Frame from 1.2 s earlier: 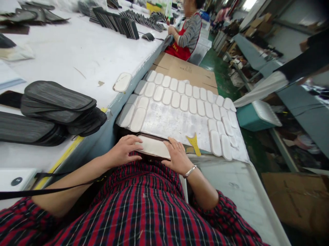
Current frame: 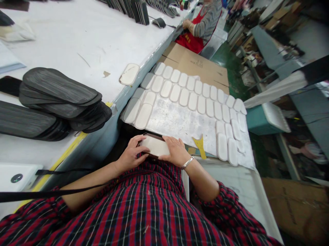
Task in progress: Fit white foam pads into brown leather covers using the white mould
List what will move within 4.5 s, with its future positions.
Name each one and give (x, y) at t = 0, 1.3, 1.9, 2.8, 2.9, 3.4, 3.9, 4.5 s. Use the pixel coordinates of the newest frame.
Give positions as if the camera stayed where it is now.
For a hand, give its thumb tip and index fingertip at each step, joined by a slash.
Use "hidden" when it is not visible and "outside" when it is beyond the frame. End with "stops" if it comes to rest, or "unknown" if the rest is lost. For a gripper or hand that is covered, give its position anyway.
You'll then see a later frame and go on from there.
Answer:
white oval pad: (155, 146) (167, 151) (175, 152) (170, 152) (170, 151) (166, 151) (158, 146) (158, 146)
brown leather bag cover: (153, 157) (171, 164) (172, 163) (168, 160) (168, 160) (166, 161) (161, 157) (160, 156)
yellow forked plastic tool: (200, 146) (200, 146) (200, 146) (200, 146) (201, 145) (200, 142) (186, 156) (183, 154)
left hand: (146, 155)/(149, 152) (164, 164)/(171, 138) (168, 162)/(178, 144) (176, 165)/(180, 144) (177, 164)/(180, 144) (164, 158)/(169, 142) (179, 168)/(182, 145) (174, 168)/(182, 141)
right hand: (160, 158)/(162, 137) (179, 170)/(177, 178) (174, 161)/(168, 170) (196, 166)/(192, 168) (204, 159)/(202, 159) (206, 149)/(206, 145) (198, 156)/(199, 163) (186, 141)/(185, 148)

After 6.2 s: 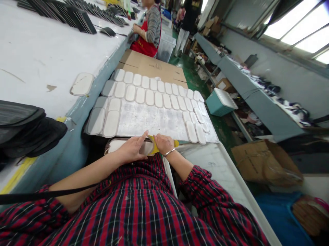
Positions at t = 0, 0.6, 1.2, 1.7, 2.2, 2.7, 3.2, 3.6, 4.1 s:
white oval pad: (123, 146) (131, 150) (131, 149) (135, 150) (130, 149) (129, 149) (128, 151) (128, 149) (130, 151)
yellow forked plastic tool: (156, 146) (130, 137) (117, 136) (128, 139) (160, 156) (139, 172) (115, 176) (96, 173) (97, 174)
left hand: (146, 156)/(146, 131) (98, 137)/(116, 137) (98, 142)/(109, 142) (110, 141)/(115, 138) (116, 139)/(121, 138) (98, 141)/(111, 137) (91, 142)/(111, 137) (96, 131)/(118, 136) (109, 132)/(122, 138)
right hand: (155, 135)/(158, 139) (119, 130)/(128, 134) (99, 138)/(111, 138) (112, 139)/(123, 140) (160, 154)/(159, 158) (136, 164)/(140, 167) (115, 163)/(115, 168) (104, 163)/(98, 168) (105, 163)/(100, 167)

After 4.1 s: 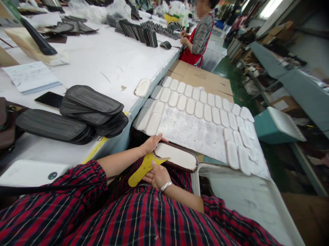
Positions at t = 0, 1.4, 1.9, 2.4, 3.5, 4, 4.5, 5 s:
white oval pad: (175, 156) (169, 153) (168, 154) (169, 152) (171, 153) (177, 153) stops
yellow forked plastic tool: (145, 167) hidden (202, 149) stops
brown oval leather piece: (94, 99) (94, 99) (94, 99) (94, 99) (94, 99) (94, 99) (96, 100) (30, 77)
left hand: (163, 134)/(169, 142) (160, 152)/(157, 139) (158, 155)/(155, 141) (159, 154)/(156, 142) (160, 155)/(159, 138) (155, 153)/(154, 137) (107, 114)/(106, 115) outside/(9, 78)

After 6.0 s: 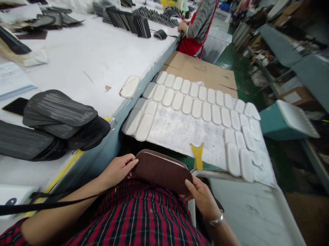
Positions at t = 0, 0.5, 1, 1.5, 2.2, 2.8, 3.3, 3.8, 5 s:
brown oval leather piece: (163, 172) (163, 168) (163, 167) (162, 165) (161, 166) (162, 168) (161, 169) (169, 170) (160, 163)
left hand: (139, 161)/(135, 167) (142, 156)/(136, 162) (143, 155)/(136, 161) (144, 156)/(135, 162) (143, 156)/(134, 162) (143, 156)/(136, 161) (143, 157)/(135, 161) (165, 182)/(162, 168) (177, 185)/(183, 173)
right hand: (186, 180)/(183, 183) (186, 173)/(186, 180) (186, 173)/(187, 181) (190, 172)/(190, 184) (189, 174)/(190, 184) (186, 173)/(190, 186) (186, 174)/(190, 185) (189, 174)/(191, 185) (186, 175)/(189, 185)

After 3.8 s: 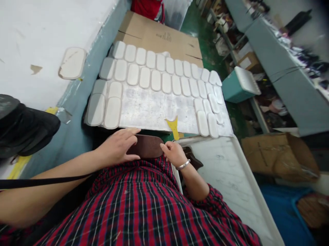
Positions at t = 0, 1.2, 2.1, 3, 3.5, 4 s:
brown oval leather piece: (141, 146) (132, 142) (133, 144) (133, 144) (129, 145) (132, 148)
left hand: (138, 158)/(133, 146) (152, 156)/(156, 145) (154, 158)/(158, 146) (148, 160)/(154, 157) (106, 151)/(106, 137) (105, 151)/(109, 138)
right hand: (161, 144)/(165, 153) (159, 146)/(164, 154) (163, 149)/(167, 155) (161, 149)/(164, 156) (134, 155)/(138, 135) (108, 162)/(106, 138)

